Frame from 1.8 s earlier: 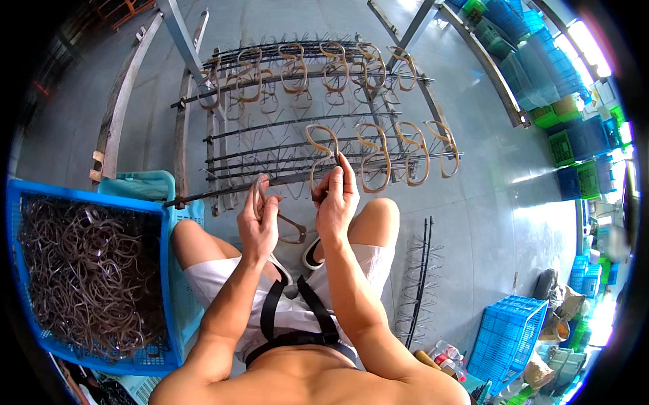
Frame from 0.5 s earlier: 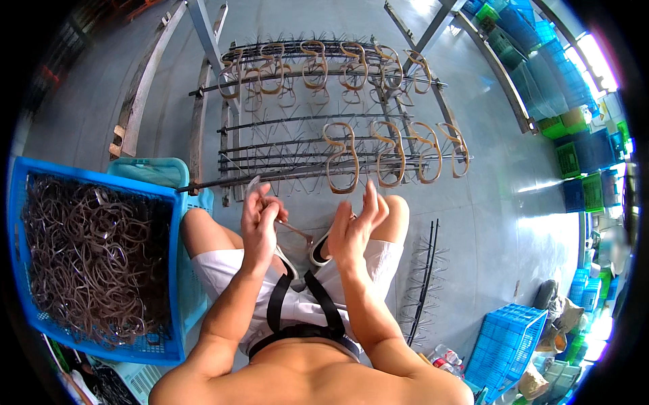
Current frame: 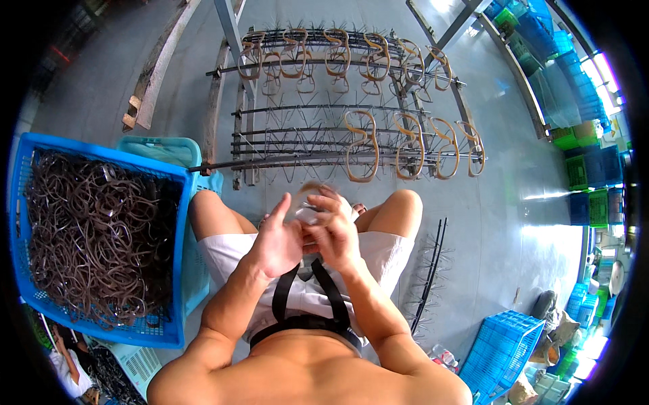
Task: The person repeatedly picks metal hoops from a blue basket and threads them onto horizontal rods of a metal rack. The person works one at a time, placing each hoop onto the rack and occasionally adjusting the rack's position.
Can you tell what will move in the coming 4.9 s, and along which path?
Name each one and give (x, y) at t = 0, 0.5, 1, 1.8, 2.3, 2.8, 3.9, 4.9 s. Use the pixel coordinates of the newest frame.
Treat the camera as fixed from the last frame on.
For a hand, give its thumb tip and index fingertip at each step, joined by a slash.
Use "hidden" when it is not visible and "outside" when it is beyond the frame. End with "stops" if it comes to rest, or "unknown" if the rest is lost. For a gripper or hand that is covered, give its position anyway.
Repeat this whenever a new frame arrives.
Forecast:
brown eyeglass-shaped hoop: (312, 206) (322, 145) (315, 146) (305, 145) (304, 148) (310, 147) (299, 149) (299, 149)
black rod with wire prongs: (335, 159) (335, 159) (339, 155) (335, 155) (333, 156) (334, 156) (308, 156) (308, 156)
left hand: (291, 194)/(326, 210) (257, 171)/(233, 158) (252, 160)/(256, 156) (254, 160)/(258, 156) (255, 160)/(259, 157) (255, 159)/(260, 155) (151, 226)/(148, 221) (169, 224)/(161, 220)
right hand: (310, 227)/(312, 213) (327, 156)/(333, 144) (327, 156)/(331, 141) (315, 159)/(322, 141) (310, 160)/(319, 140) (322, 156)/(329, 138) (233, 159)/(228, 137) (286, 185)/(287, 159)

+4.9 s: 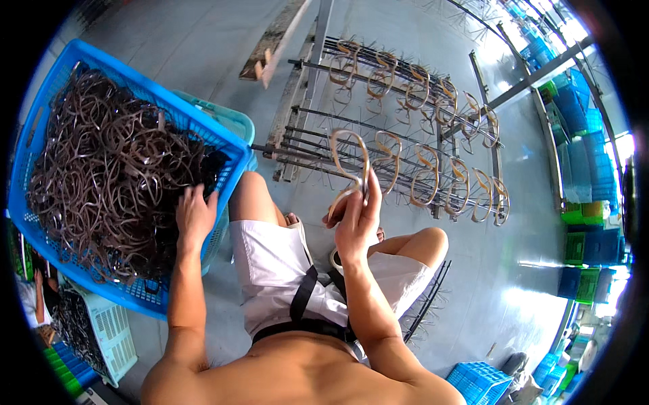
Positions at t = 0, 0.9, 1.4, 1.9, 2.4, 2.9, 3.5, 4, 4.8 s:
brown eyeglass-shaped hoop: (348, 172) (341, 158) (335, 156) (336, 157) (338, 157) (335, 156) (334, 156) (320, 173) (320, 173)
brown eyeglass-shaped hoop: hidden (255, 148) (298, 144) (295, 147) (292, 144) (293, 150) (292, 146) (282, 177) (391, 271)
left hand: (209, 192)/(200, 185) (292, 170)/(300, 153) (329, 171)/(330, 156) (330, 178)/(333, 159) (310, 135)/(323, 141) (313, 133)/(326, 144) (329, 133)/(328, 144) (307, 197)/(303, 190) (385, 268)/(394, 263)
right hand: (356, 194)/(363, 170) (349, 169)/(356, 155) (342, 169)/(350, 153) (339, 170)/(351, 152) (342, 169)/(353, 152) (336, 171)/(349, 153) (346, 166)/(344, 156) (325, 219)/(336, 210) (395, 266)/(414, 230)

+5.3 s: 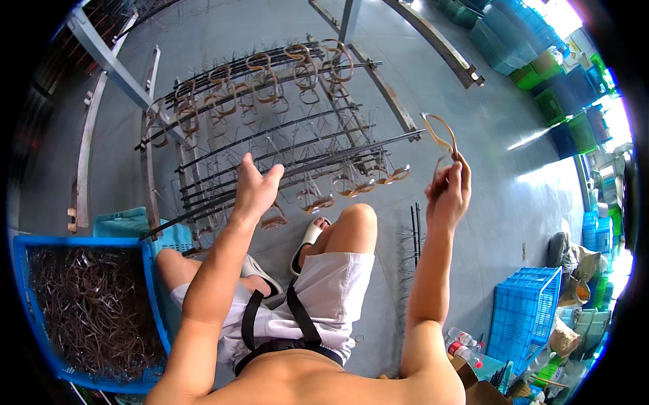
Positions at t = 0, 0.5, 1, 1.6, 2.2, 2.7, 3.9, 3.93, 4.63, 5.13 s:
brown eyeglass-shaped hoop: (442, 152) (399, 136) (405, 136) (387, 139) (375, 140) (376, 142) (385, 138) stops
brown eyeglass-shaped hoop: hidden hidden hidden hidden hidden hidden hidden hidden (126, 278) (176, 268)
black rod with wire prongs: (294, 171) (311, 168) (313, 170) (309, 173) (305, 172) (305, 171) (287, 172) stops
left hand: (276, 166)/(246, 153) (285, 199)/(278, 189) (252, 207)/(238, 194) (244, 196)/(242, 190) (246, 192)/(243, 189) (248, 193)/(246, 188) (144, 271)/(142, 273) (144, 271)/(141, 273) (127, 288)/(133, 293) (109, 306)/(112, 296)
right hand: (458, 164)/(451, 152) (415, 142)/(408, 137) (419, 146)/(414, 137) (407, 146)/(400, 136) (394, 148)/(389, 137) (395, 149)/(392, 137) (171, 280)/(163, 268) (161, 277)/(155, 263) (142, 265)/(144, 268) (212, 250)/(204, 246)

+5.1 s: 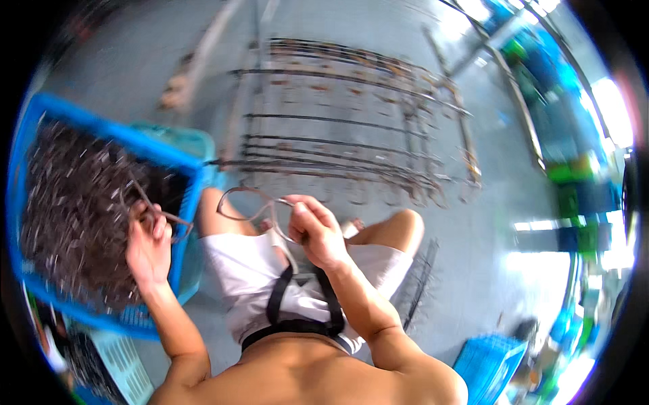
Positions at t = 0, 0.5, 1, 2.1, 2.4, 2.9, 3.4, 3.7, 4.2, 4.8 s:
brown eyeglass-shaped hoop: (264, 211) (444, 173) (438, 175) (433, 173) (432, 172) (428, 170) (432, 172) (442, 176) stops
brown eyeglass-shaped hoop: (157, 213) (224, 186) (212, 175) (218, 175) (218, 175) (220, 174) (217, 185) (269, 211) (437, 179) (405, 170)
black rod with wire prongs: (345, 170) (345, 170) (356, 173) (358, 175) stops
left hand: (133, 220)/(142, 209) (257, 175)/(248, 159) (237, 157)/(233, 153) (235, 159)/(239, 158) (237, 160)/(240, 159) (238, 159)/(241, 158) (223, 164)/(232, 166) (259, 210)/(277, 223) (242, 181)/(230, 172) (242, 162)/(246, 160)
right hand: (302, 208)/(292, 200) (455, 189)/(456, 181) (450, 186)/(448, 178) (450, 189)/(447, 178) (448, 188)/(445, 178) (441, 186)/(439, 175) (452, 188)/(449, 180) (382, 219)/(392, 203) (433, 204)/(436, 191) (419, 181)/(419, 169)

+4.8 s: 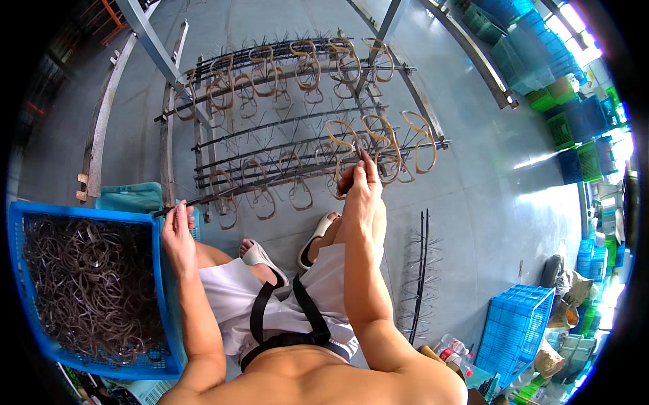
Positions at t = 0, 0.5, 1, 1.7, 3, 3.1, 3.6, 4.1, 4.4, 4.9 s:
brown eyeglass-shaped hoop: (343, 156) (340, 154) (329, 159) (342, 148) (336, 157) (338, 158) (340, 159) stops
brown eyeglass-shaped hoop: hidden hidden hidden hidden hidden hidden hidden (141, 273) (149, 263) (318, 172)
black rod with wire prongs: (302, 174) (302, 174) (300, 175) (281, 177) (300, 175) (301, 174) (292, 170) stops
left hand: (180, 206)/(186, 201) (179, 205)/(187, 201) (184, 205)/(192, 202) (153, 241)/(153, 237) (193, 201)/(197, 196) (194, 201)/(197, 195) (161, 243)/(156, 238) (136, 278)/(135, 272) (159, 284)/(156, 274) (152, 271)/(151, 262)
right hand: (360, 162)/(359, 149) (358, 163)/(355, 150) (345, 168)/(343, 153) (360, 163)/(360, 148) (348, 167)/(349, 154) (350, 166)/(351, 153) (355, 164)/(364, 151) (197, 277)/(190, 266) (171, 272)/(166, 271) (320, 187)/(324, 166)

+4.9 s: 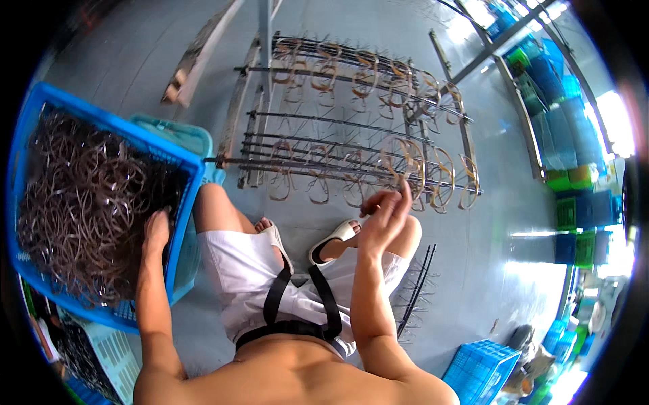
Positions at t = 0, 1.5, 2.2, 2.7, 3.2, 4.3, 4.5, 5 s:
brown eyeglass-shaped hoop: (398, 179) (361, 167) (358, 167) (366, 169) stops
brown eyeglass-shaped hoop: hidden (240, 152) (241, 150) (229, 158) (295, 209) (381, 188) (354, 168) (325, 171)
black rod with wire prongs: (345, 170) (343, 176) (344, 175) (346, 173) (338, 172) (357, 174) (354, 172) (344, 173)
left hand: (165, 217)/(166, 208) (261, 168)/(260, 162) (261, 166)/(260, 160) (239, 174)/(237, 163) (282, 237)/(278, 214) (348, 171)/(351, 178) (343, 171)/(350, 179) (253, 176)/(249, 164)
right hand: (391, 193)/(398, 176) (368, 179)/(372, 163) (363, 177)/(370, 162) (370, 183)/(382, 169) (294, 238)/(292, 221) (396, 205)/(395, 190) (368, 189)/(370, 174) (333, 184)/(337, 172)

